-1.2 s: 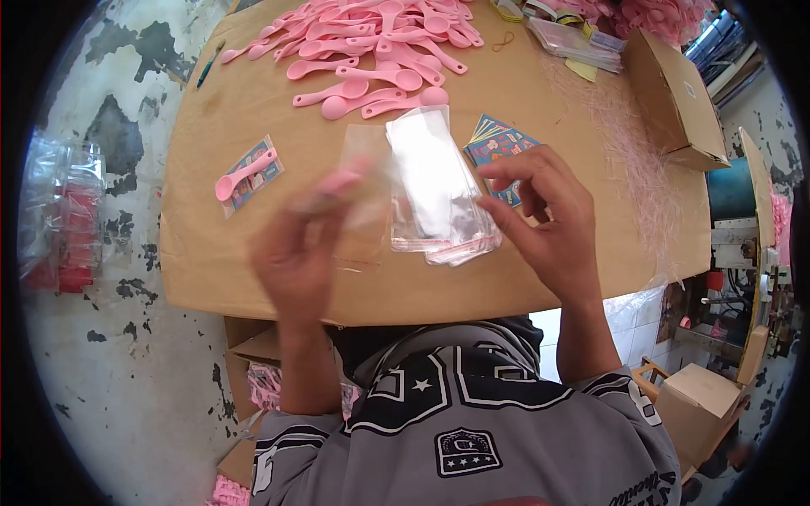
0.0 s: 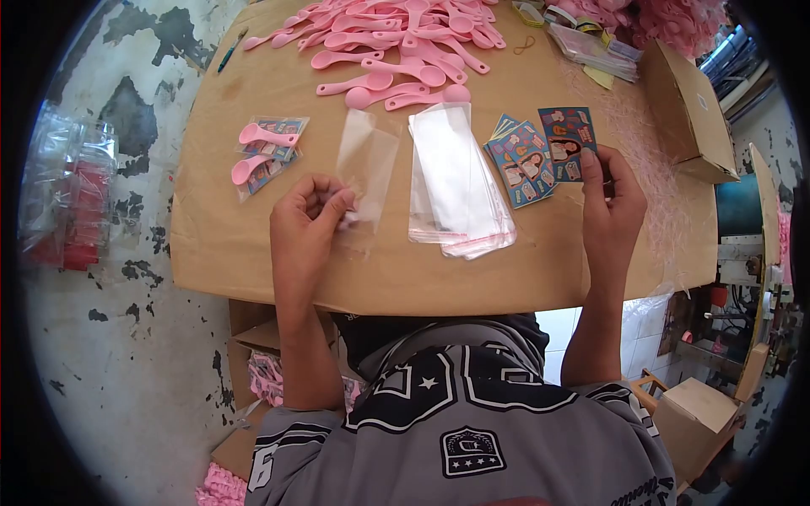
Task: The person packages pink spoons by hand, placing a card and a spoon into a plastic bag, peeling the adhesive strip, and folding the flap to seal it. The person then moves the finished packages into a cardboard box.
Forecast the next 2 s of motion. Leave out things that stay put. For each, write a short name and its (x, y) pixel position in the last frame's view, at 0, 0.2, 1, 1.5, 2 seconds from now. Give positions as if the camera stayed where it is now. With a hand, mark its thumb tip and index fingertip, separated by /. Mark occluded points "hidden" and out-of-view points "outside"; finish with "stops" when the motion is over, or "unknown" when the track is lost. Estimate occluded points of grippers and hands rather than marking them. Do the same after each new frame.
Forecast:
clear plastic bag: (364, 180) (368, 185) (420, 203) (443, 185) (445, 206)
blue illustrated card: (568, 143) (519, 164) (474, 229) (449, 179) (437, 202)
left hand: (346, 194)/(333, 179) (357, 180)/(350, 166) (434, 188)/(432, 162) (455, 194)/(450, 163) (419, 169)/(405, 112)
right hand: (586, 154)/(581, 153) (539, 184)/(533, 175) (498, 236)/(491, 219) (490, 198)/(494, 185) (472, 216)/(477, 214)

